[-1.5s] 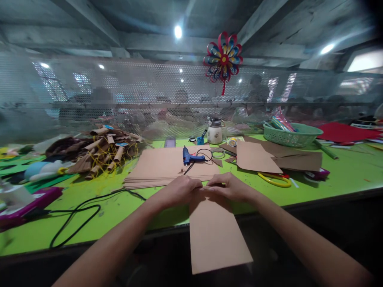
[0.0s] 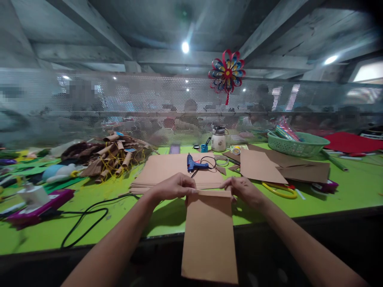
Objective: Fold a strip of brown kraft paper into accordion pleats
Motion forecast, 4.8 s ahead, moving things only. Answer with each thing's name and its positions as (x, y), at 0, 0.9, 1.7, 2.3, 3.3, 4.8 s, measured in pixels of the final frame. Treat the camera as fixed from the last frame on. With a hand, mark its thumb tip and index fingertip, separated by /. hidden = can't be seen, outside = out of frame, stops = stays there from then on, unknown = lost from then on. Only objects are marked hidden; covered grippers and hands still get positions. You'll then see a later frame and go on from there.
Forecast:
brown kraft paper strip: (209, 231) (188, 228) (208, 241) (209, 240) (210, 242) (211, 246)
left hand: (200, 195)/(194, 199) (200, 179)/(202, 185) (200, 203)/(200, 201) (201, 203)/(201, 203) (198, 208)/(199, 210) (211, 205)/(210, 207)
right hand: (229, 180)/(220, 190) (209, 196)/(210, 196) (208, 202)/(209, 203) (211, 203)/(210, 203) (224, 206)/(222, 210) (212, 205)/(216, 212)

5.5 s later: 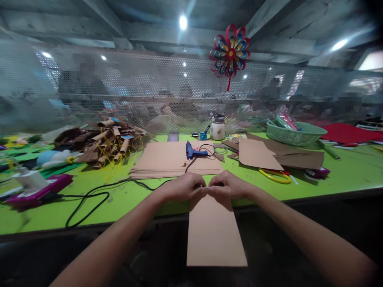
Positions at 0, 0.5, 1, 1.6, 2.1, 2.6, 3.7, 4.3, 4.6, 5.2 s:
brown kraft paper strip: (214, 224) (214, 220) (216, 215) (188, 233) (209, 216) (205, 214) (204, 214) (205, 216) stops
left hand: (207, 190)/(205, 192) (204, 188)/(202, 191) (203, 184)/(198, 189) (203, 200)/(199, 206) (202, 167)/(201, 177) (197, 185)/(197, 186) (191, 186)/(190, 189) (192, 195)/(192, 197) (192, 190)/(188, 195) (209, 182)/(193, 187)
right hand: (208, 190)/(209, 193) (218, 186)/(220, 192) (225, 180)/(224, 186) (210, 202)/(203, 195) (209, 185)/(209, 185) (203, 185)/(202, 186) (209, 188)/(210, 189) (215, 191)/(211, 193) (213, 191)/(212, 194) (216, 189)/(208, 186)

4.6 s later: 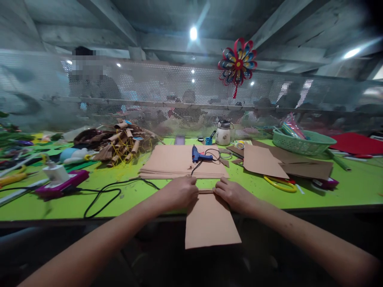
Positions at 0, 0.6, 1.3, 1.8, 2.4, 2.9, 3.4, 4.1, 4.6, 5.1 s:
brown kraft paper strip: (211, 218) (211, 218) (210, 217) (215, 207) (218, 208) (221, 203) (223, 206) (228, 204) (224, 201) (221, 202)
left hand: (198, 192)/(193, 196) (214, 184)/(198, 188) (214, 185)/(200, 188) (212, 178)/(203, 184) (211, 179)/(205, 185) (207, 177)/(205, 182) (210, 178)/(204, 185) (212, 177)/(204, 186) (209, 177)/(202, 184) (209, 176)/(200, 183)
right hand: (217, 194)/(216, 196) (221, 192)/(213, 189) (221, 189)/(216, 190) (215, 173)/(225, 182) (215, 177)/(218, 182) (219, 174)/(220, 179) (224, 176)/(231, 185) (226, 172)/(227, 177) (228, 171)/(227, 177) (227, 171)/(223, 177)

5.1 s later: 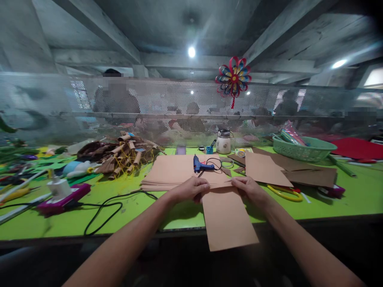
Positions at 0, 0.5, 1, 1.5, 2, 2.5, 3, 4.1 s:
brown kraft paper strip: (226, 214) (227, 225) (214, 243) (198, 225) (217, 231) stops
left hand: (213, 186)/(203, 195) (215, 195)/(211, 199) (205, 207)/(206, 209) (210, 195)/(213, 197) (210, 199)/(210, 199) (208, 200)/(209, 200) (212, 200)/(211, 201) (208, 201)/(210, 204)
right hand: (230, 181)/(227, 187) (228, 190)/(223, 187) (218, 218)/(204, 202) (220, 196)/(216, 198) (213, 203)/(214, 204) (214, 201)/(214, 202) (217, 201)/(216, 203) (229, 204)/(227, 205)

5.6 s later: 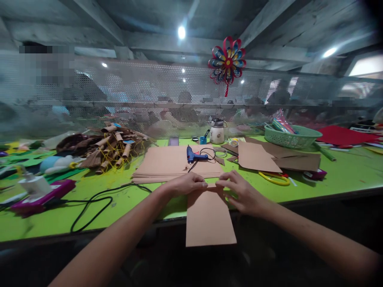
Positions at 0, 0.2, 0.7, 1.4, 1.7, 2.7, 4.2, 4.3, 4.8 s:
brown kraft paper strip: (209, 215) (211, 214) (216, 216) (217, 213) (221, 210) (196, 227) (210, 212) stops
left hand: (214, 185)/(202, 192) (213, 184)/(205, 190) (209, 189)/(205, 194) (209, 186)/(209, 190) (202, 186)/(203, 190) (207, 200)/(207, 207) (204, 190)/(203, 189) (204, 190)/(204, 190) (200, 188)/(201, 192)
right hand: (224, 190)/(215, 183) (218, 181)/(221, 188) (217, 185)/(221, 192) (217, 187)/(216, 191) (217, 184)/(219, 190) (216, 198)/(209, 193) (208, 191)/(208, 189) (209, 190)/(209, 190) (216, 190)/(214, 192)

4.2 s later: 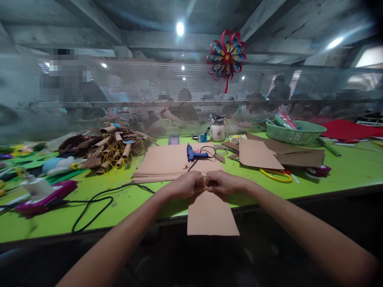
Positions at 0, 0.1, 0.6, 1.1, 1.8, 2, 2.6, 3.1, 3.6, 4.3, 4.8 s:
brown kraft paper strip: (211, 211) (211, 210) (211, 212) (211, 211) (211, 212) (211, 211) (210, 209) (211, 211) (209, 209) (191, 217) (210, 222)
left hand: (204, 189)/(203, 188) (204, 189)/(204, 189) (200, 187)/(201, 191) (201, 192)/(203, 194) (202, 195)/(203, 198) (206, 191)/(204, 192) (205, 189)/(202, 193) (206, 190)/(206, 193) (205, 187)/(203, 190) unknown
right hand: (209, 190)/(208, 188) (210, 189)/(209, 188) (217, 189)/(215, 191) (222, 190)/(220, 193) (226, 195)/(222, 198) (223, 196)/(221, 198) (224, 188)/(217, 185) (219, 193)/(217, 190) (220, 191)/(216, 180) (220, 202)/(208, 196) (224, 196)/(222, 200)

